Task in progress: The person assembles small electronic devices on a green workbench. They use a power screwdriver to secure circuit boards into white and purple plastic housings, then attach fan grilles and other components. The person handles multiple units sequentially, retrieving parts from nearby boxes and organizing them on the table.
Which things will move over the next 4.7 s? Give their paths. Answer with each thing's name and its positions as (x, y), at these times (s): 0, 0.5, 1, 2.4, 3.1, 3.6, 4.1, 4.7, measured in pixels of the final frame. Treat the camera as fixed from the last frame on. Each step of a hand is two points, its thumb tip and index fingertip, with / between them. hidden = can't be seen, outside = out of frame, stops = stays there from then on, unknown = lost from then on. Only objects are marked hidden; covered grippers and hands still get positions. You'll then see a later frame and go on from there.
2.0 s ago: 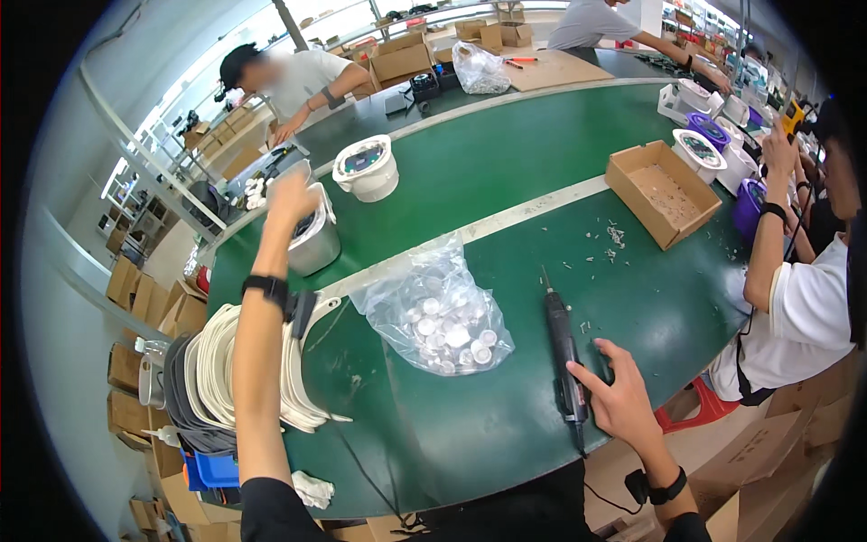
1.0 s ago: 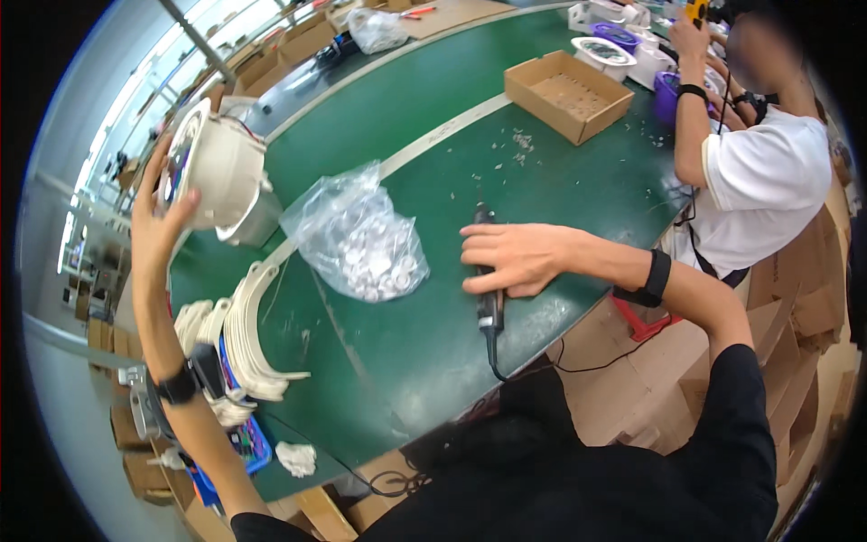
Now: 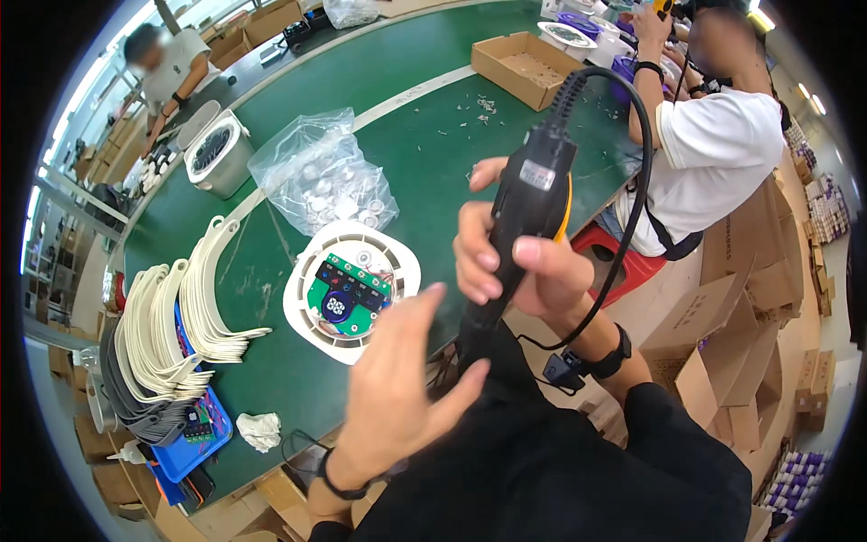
black power screwdriver: (518, 237) (519, 268) (599, 262) (332, 121) (322, 131) (323, 127) (395, 50) (450, 41)
white plastic fan housing: (352, 291) (352, 291) (352, 291) (328, 235) (330, 237) (333, 240) (334, 233) (338, 233)
green circuit board with display: (348, 295) (348, 295) (348, 295) (319, 237) (328, 240) (331, 240) (324, 236) (331, 236)
left hand: (477, 364)/(442, 292) (500, 314)/(478, 298) (423, 339)/(416, 312) (370, 274)/(316, 201) (375, 271)/(319, 203) (360, 255)/(325, 199) (338, 265)/(323, 198) (341, 282)/(305, 204)
right hand: (516, 249)/(475, 173) (638, 283)/(642, 254) (556, 265)/(566, 232) (291, 84)/(312, 115) (286, 91)/(307, 118) (270, 91)/(289, 114) outside/(339, 12) (403, 35)/(417, 49)

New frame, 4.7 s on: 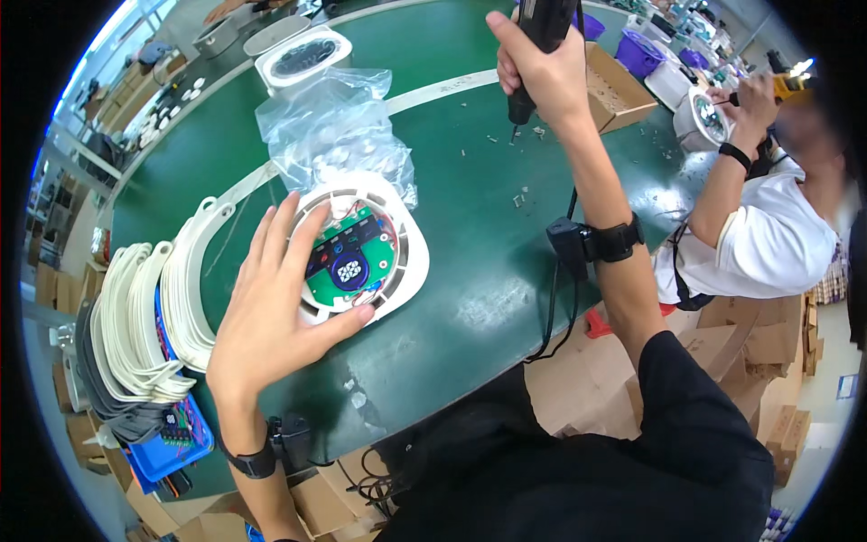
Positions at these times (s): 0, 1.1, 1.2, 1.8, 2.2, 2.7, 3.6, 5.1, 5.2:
black power screwdriver: (539, 38) (577, 84) (583, 82) (613, 86) (596, 27) (348, 114) (312, 167) (491, 23) (501, 28)
white plastic fan housing: (358, 253) (337, 258) (337, 258) (337, 258) (348, 257) (357, 244) (363, 242) (330, 249) (330, 249)
green circuit board with display: (349, 257) (334, 262) (334, 262) (334, 262) (343, 259) (366, 239) (372, 235) (352, 225) (344, 230)
left hand: (355, 313)/(320, 208) (366, 298)/(350, 206) (462, 280)/(459, 218) (504, 160)/(487, 130) (345, 346)/(349, 216) (369, 306)/(333, 195) (370, 298)/(341, 199) (356, 282)/(361, 267) (360, 279)/(368, 262)
right hand: (486, 14)/(499, 37) (567, 46)/(565, 56) (580, 46)/(576, 56) (603, 59)/(602, 64) outside/(557, 2) (286, 6)/(314, 84) (291, 118)/(222, 113) outside outside

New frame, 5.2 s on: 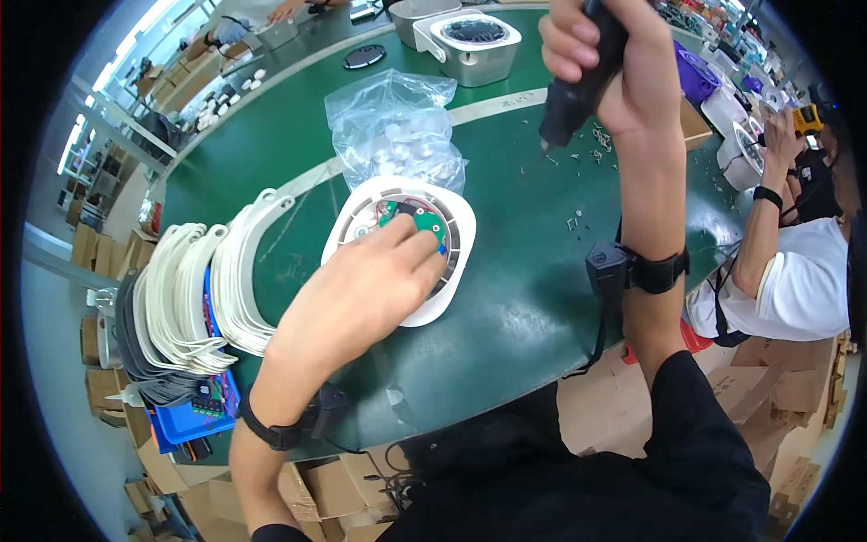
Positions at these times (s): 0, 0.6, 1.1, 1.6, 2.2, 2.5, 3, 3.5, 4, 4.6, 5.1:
black power screwdriver: (593, 57) (531, 204) (538, 216) (538, 216) (538, 216) (538, 216) (538, 216) (538, 216) (538, 216) (533, 216) (617, 169)
white plastic fan housing: (401, 249) (417, 245) (366, 261) (366, 261) (366, 261) (366, 261) (366, 261) (366, 261) (366, 261) (348, 239) (401, 282)
green circuit board with display: (415, 226) (423, 220) (360, 235) (339, 244) (344, 227) (350, 223) (327, 204) (329, 246) (329, 246) hidden hidden
blue battery pack: hidden hidden (389, 244) (389, 244) (411, 247) (433, 227) (384, 233) (294, 519) hidden hidden hidden
left hand: (427, 279)/(437, 263) (435, 228)/(430, 186) (375, 259)/(386, 190) (364, 289)/(342, 286) (377, 266)/(376, 263) (387, 263)/(384, 268) (344, 310)/(343, 322) (263, 535)/(270, 533) (254, 465)/(228, 451) (288, 250)/(304, 228) (366, 326)/(330, 246)
right hand: outside (502, 177)/(526, 171) (370, 217)/(412, 222) (370, 219)/(377, 229) (320, 181)/(365, 200) (327, 157)/(378, 194) (325, 119)/(368, 161) (495, 140)/(480, 127) (494, 187)/(490, 170) (526, 228)/(553, 231) (592, 153)/(573, 161)

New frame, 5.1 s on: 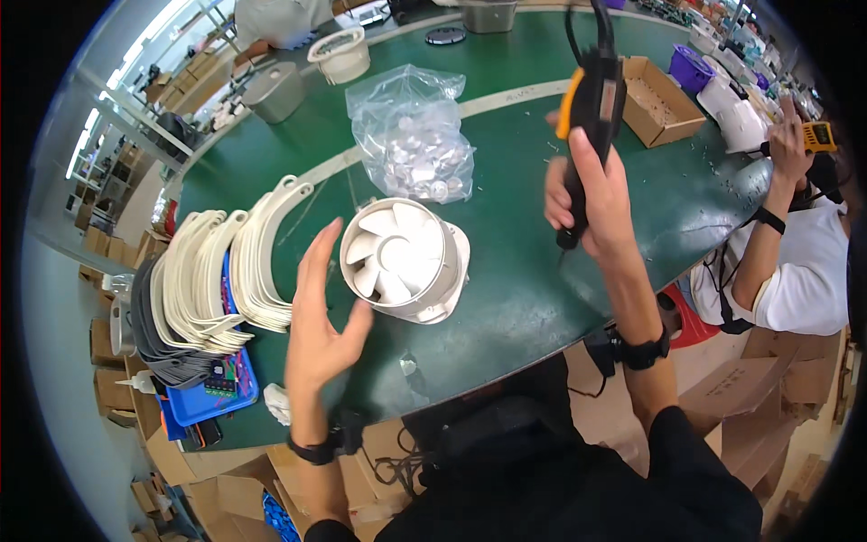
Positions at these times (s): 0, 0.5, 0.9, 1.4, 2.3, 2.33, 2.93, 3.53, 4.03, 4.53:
black power screwdriver: (589, 142) (426, 96) (429, 117) (427, 128) (442, 130) (442, 130) (452, 120) (453, 117) (440, 131) (447, 133)
white plastic fan housing: (404, 260) (404, 228) (409, 223) (407, 224) (409, 224) (410, 224) (407, 223) (403, 217) (410, 211) (411, 210)
left hand: (372, 304)/(338, 230) (418, 257)/(396, 166) (417, 252)/(399, 163) (416, 255)/(398, 164) (414, 255)/(393, 165) (414, 256)/(394, 164) (410, 252)/(387, 160) (411, 254)/(399, 161) (420, 228)/(387, 157) (424, 224)/(390, 156)
right hand: (563, 129)/(550, 140) (386, 62)/(396, 71) (390, 36)/(407, 80) (364, 49)/(393, 95) (371, 69)/(382, 104) (368, 67)/(380, 103) (363, 64)/(395, 72) (385, 44)/(412, 72) (395, 63)/(404, 98) (396, 58)/(397, 95)

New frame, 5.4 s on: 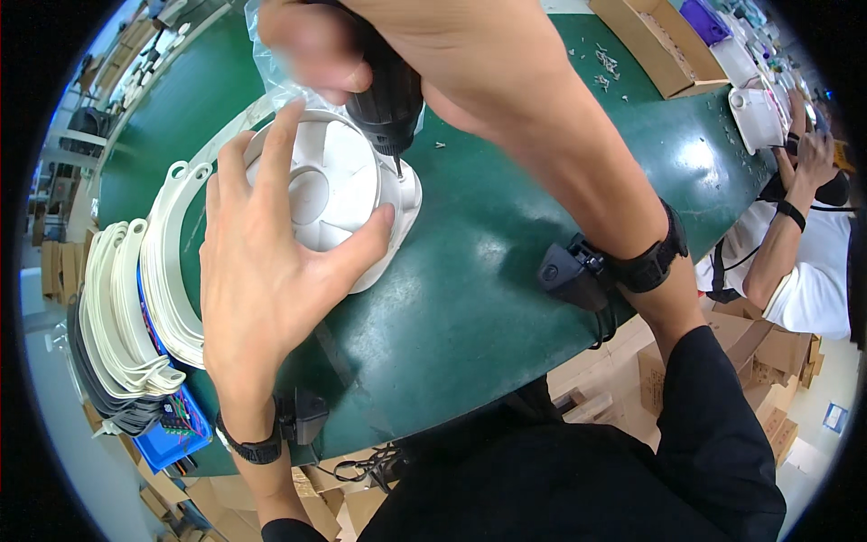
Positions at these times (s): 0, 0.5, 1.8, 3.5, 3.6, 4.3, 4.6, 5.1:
black power screwdriver: (382, 79) (376, 85) (315, 122) (307, 131) (308, 131) (307, 79) (344, 65) (304, 137)
white plastic fan housing: (335, 196) (334, 195) (306, 217) (307, 217) (307, 217) (300, 216) (296, 223) (305, 213)
left hand: (360, 216)/(287, 116) (360, 219)/(284, 120) (311, 269)/(270, 143) (314, 273)/(284, 142) (314, 274)/(284, 142) (324, 265)/(284, 129) (297, 249)/(221, 168) (318, 262)/(266, 165)

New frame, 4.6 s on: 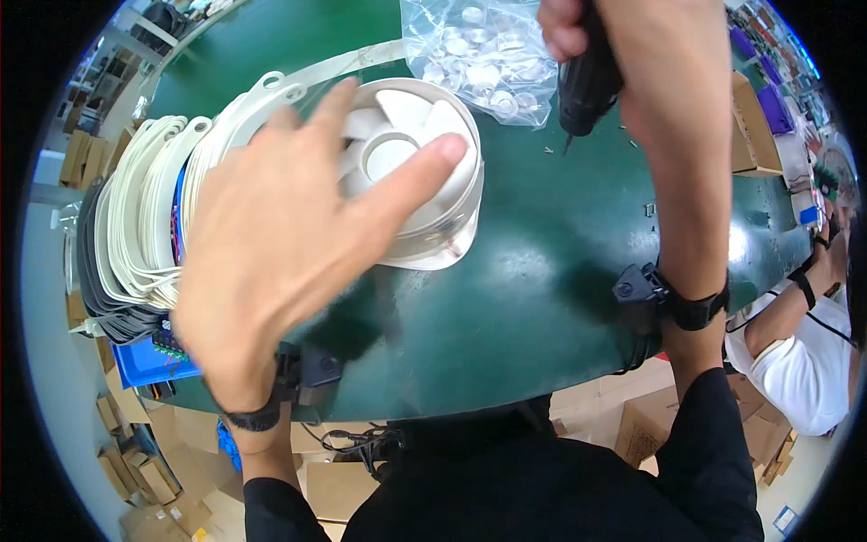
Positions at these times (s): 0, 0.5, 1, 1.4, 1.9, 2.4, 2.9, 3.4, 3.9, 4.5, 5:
black power screwdriver: (593, 57) (572, 94) (573, 99) (549, 147) (569, 92) (627, 51) (574, 74) (603, 185) (541, 209) (555, 224) (584, 235)
white plastic fan housing: (404, 172) (411, 167) (409, 171) (408, 174) (413, 170) (404, 173) (418, 178) (397, 215) (389, 166) outside outside
left hand: (402, 197)/(333, 91) (410, 218)/(387, 105) (410, 216)/(383, 96) (399, 226)/(392, 110) (409, 220)/(386, 105) (409, 218)/(394, 77) (445, 215)/(468, 151) (371, 288)/(335, 135) (392, 210)/(285, 129) outside (508, 95)/(521, 49)

